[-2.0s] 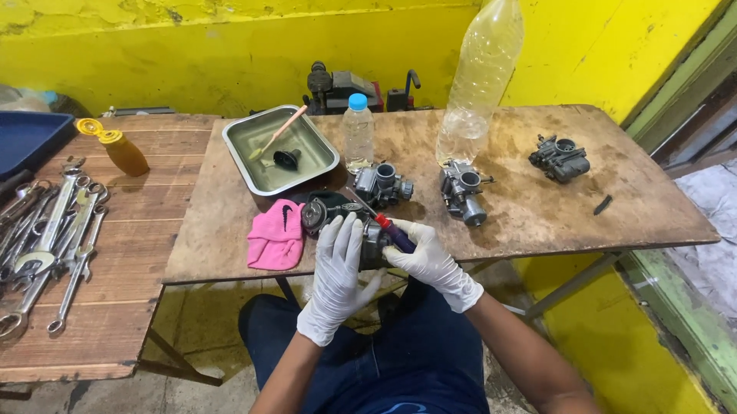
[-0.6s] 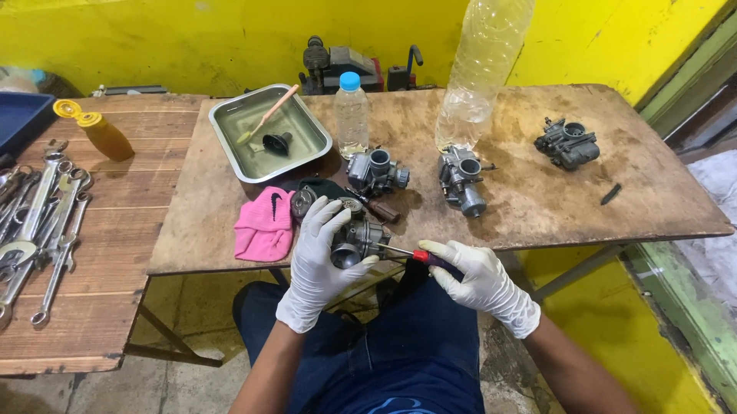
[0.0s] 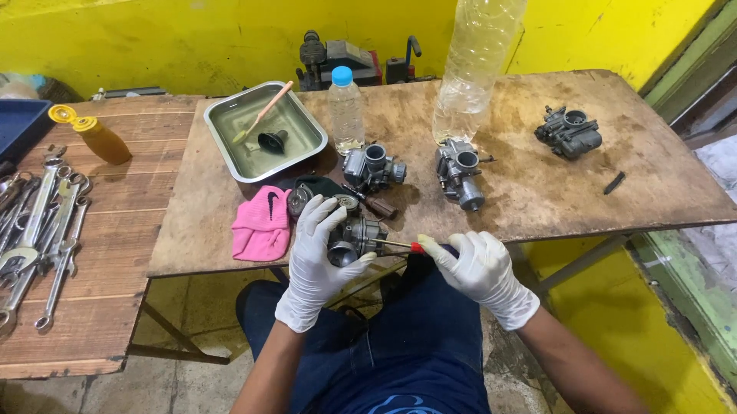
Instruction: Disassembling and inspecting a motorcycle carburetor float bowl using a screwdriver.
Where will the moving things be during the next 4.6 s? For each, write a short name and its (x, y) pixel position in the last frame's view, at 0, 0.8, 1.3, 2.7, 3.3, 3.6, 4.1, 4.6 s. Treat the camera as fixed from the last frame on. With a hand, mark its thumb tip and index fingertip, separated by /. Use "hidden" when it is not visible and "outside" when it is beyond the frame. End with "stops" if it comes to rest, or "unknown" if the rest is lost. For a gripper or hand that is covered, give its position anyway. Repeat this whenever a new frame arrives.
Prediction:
grey metal carburetor: (355, 238) (353, 236) (353, 236) (344, 251) (339, 240) (341, 236) (339, 242) (329, 248)
red and purple screwdriver: (418, 247) (419, 246) (418, 247) (389, 231) (396, 221) (390, 221) (387, 228) (379, 235)
left hand: (377, 256)/(346, 208) (375, 252)/(346, 215) (376, 252)/(348, 217) (368, 270)/(342, 256) (359, 262)/(339, 246) (360, 257)/(342, 240) (353, 276)/(328, 247) (342, 270)/(304, 253)
right hand: (436, 247)/(423, 238) (427, 255)/(425, 241) (424, 251)/(423, 251) (367, 258)/(378, 244) (368, 249)/(388, 233) (362, 245)/(378, 232) (363, 249)/(375, 236) (351, 255)/(364, 241)

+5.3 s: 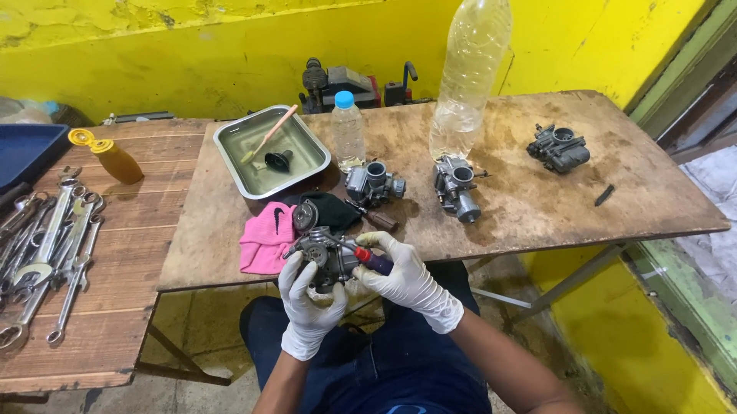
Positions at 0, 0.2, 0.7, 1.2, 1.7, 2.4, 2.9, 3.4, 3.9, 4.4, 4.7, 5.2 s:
grey metal carburetor: (326, 256) (319, 255) (305, 250) (312, 225) (389, 138) (312, 238) (308, 244) (300, 244) (272, 254) (212, 270) (208, 266) (210, 255)
red and purple screwdriver: (363, 254) (355, 256) (323, 271) (316, 257) (392, 155) (282, 255) (301, 224) (331, 203) (301, 222) (275, 244) (280, 240) (268, 246)
left hand: (339, 280)/(313, 263) (330, 276)/(302, 258) (308, 270)/(275, 250) (302, 286)/(264, 244) (314, 266)/(278, 235) (316, 263)/(262, 215) (303, 305)/(272, 215) (327, 292)/(230, 222) (297, 283)/(211, 234) (232, 290)/(159, 256) (235, 277)/(150, 255) (240, 263)/(157, 245)
right hand: (357, 272)/(355, 243) (348, 282)/(348, 243) (323, 273)/(321, 234) (339, 242)/(339, 214) (400, 149)/(408, 114) (321, 250)/(295, 210) (318, 239)/(309, 197) (327, 211)/(321, 203) (299, 224)/(296, 236) (304, 252)/(304, 232) (317, 254)/(315, 235) (301, 187)/(299, 181)

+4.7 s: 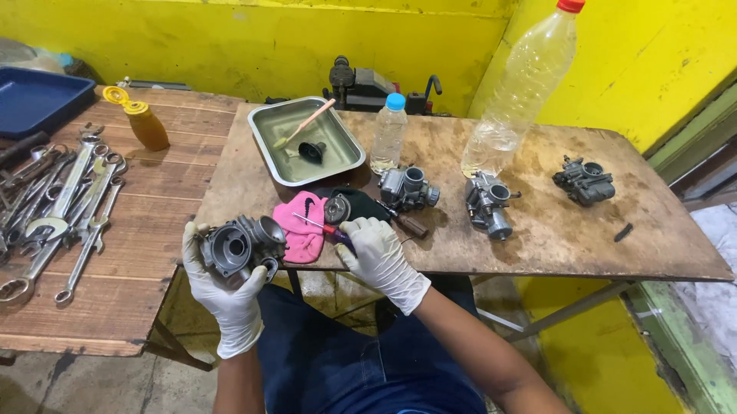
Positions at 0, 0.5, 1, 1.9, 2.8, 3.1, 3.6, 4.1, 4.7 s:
grey metal carburetor: (243, 246) (244, 236) (243, 235) (242, 235) (245, 236) (247, 234) (268, 238) (267, 233) (272, 233)
red and purple screwdriver: (330, 230) (312, 238) stops
black diaphragm slide: (312, 151) (312, 151) (313, 152) (336, 163) (338, 164) (321, 162) (286, 221) (278, 215) (282, 224)
left hand: (270, 262)/(186, 227) (273, 247)/(193, 218) (270, 251)/(197, 218) (269, 249)/(199, 218) (274, 249)/(200, 217) (278, 248)/(205, 216) (302, 248)/(231, 206) (301, 244)/(230, 206) (308, 245)/(233, 203)
right hand: (342, 250)/(343, 231) (334, 181)/(334, 175) (314, 143)/(322, 144) (342, 165)/(341, 160) (343, 162)/(345, 159) (331, 155)/(327, 151) (287, 211)/(280, 200) (280, 211)/(271, 194) (284, 214)/(268, 196)

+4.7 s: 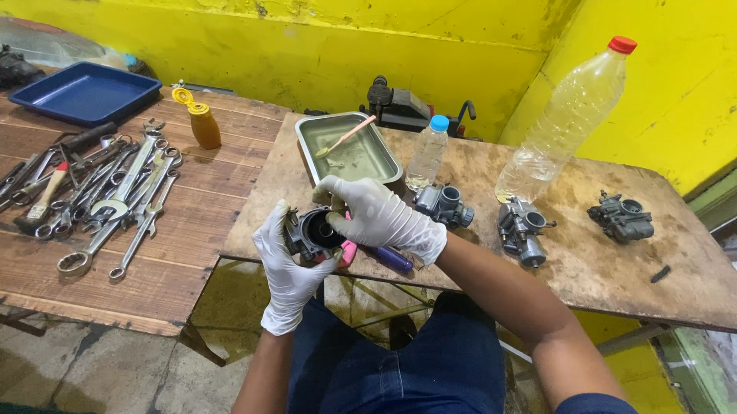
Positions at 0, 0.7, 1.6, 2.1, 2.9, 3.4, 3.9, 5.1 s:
grey metal carburetor: (313, 235) (320, 238) (320, 241) (323, 241) (324, 240) stops
black diaphragm slide: (325, 228) (332, 230) (328, 232) (331, 236) (332, 234) (334, 235) stops
left hand: (345, 250)/(283, 203) (352, 251)/(297, 206) (356, 256)/(302, 209) (352, 255)/(302, 211) (352, 256)/(303, 211) (353, 256)/(303, 209) (351, 256)/(305, 211) (351, 255)/(309, 210)
right hand: (327, 219)/(315, 200) (334, 221)/(325, 202) (327, 245)/(339, 238) (325, 222)/(327, 218) (336, 219)/(345, 214) (329, 225)/(333, 207) (329, 228)/(327, 216) (325, 217)/(320, 214)

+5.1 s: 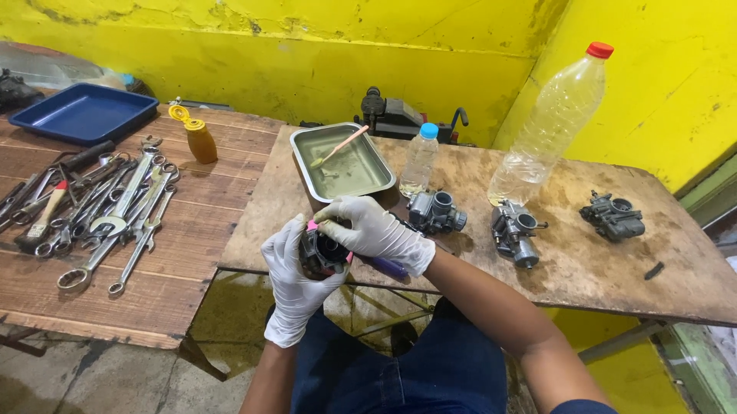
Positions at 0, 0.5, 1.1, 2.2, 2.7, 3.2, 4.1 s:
left hand: (347, 262)/(303, 218) (348, 261)/(302, 219) (348, 263)/(306, 220) (350, 265)/(307, 221) (348, 264)/(321, 222) (347, 261)/(332, 236) (345, 260)/(329, 233)
right hand: (319, 226)/(315, 223) (325, 247)/(321, 223) (322, 237)/(322, 227) (321, 230)/(323, 225) (319, 228)/(321, 221) (331, 229)/(328, 215) (328, 257)/(322, 211)

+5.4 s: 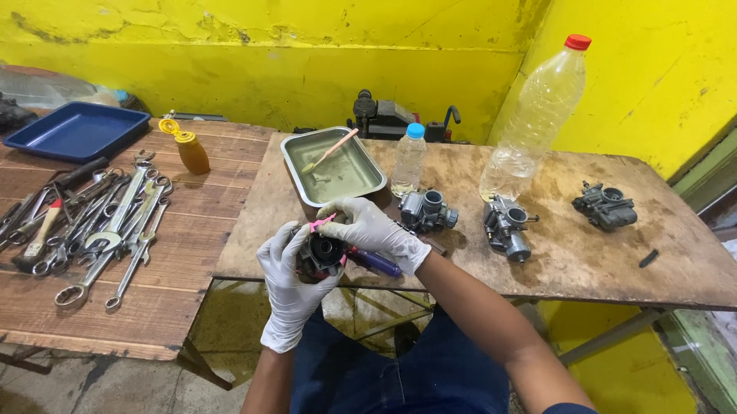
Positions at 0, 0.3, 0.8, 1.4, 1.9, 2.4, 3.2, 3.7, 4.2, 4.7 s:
black diaphragm slide: (327, 247) (326, 247) (327, 249) (324, 246) (321, 238) (320, 240) (320, 239) (311, 243) hidden hidden
round metal carburetor cap: hidden hidden hidden hidden hidden (359, 226) (359, 215) (328, 225) (324, 233) (321, 235)
right hand: (320, 221)/(316, 209) (317, 228)/(315, 212) (313, 234)/(313, 217) (330, 235)/(323, 216) (337, 241)/(329, 216) (354, 240)/(370, 227) (362, 214)/(359, 201) (335, 225)/(335, 213) (327, 258)/(326, 209) (324, 251)/(323, 210)

